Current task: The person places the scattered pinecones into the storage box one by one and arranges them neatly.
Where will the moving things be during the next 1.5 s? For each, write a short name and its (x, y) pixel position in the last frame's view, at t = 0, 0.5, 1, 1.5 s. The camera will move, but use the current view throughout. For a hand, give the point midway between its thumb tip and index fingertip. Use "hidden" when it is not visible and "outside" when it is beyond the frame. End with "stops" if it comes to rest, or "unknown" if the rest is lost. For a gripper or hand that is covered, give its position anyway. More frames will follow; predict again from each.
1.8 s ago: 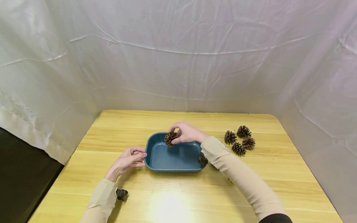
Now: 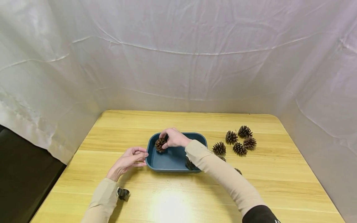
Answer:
right hand: (162, 143) (163, 141) (167, 143) (177, 142)

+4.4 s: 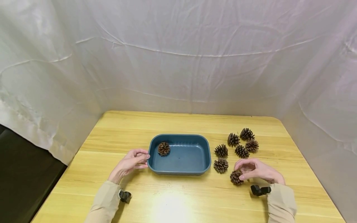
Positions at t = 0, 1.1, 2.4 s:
brown pinecone: (237, 178) (236, 173) (225, 152)
right hand: (239, 174) (239, 170) (227, 148)

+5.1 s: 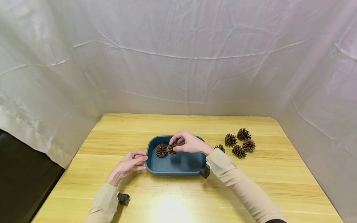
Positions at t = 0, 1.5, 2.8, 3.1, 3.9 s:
brown pinecone: (173, 149) (162, 158) (161, 163) stops
right hand: (173, 148) (161, 156) (160, 156) (162, 156) (178, 151)

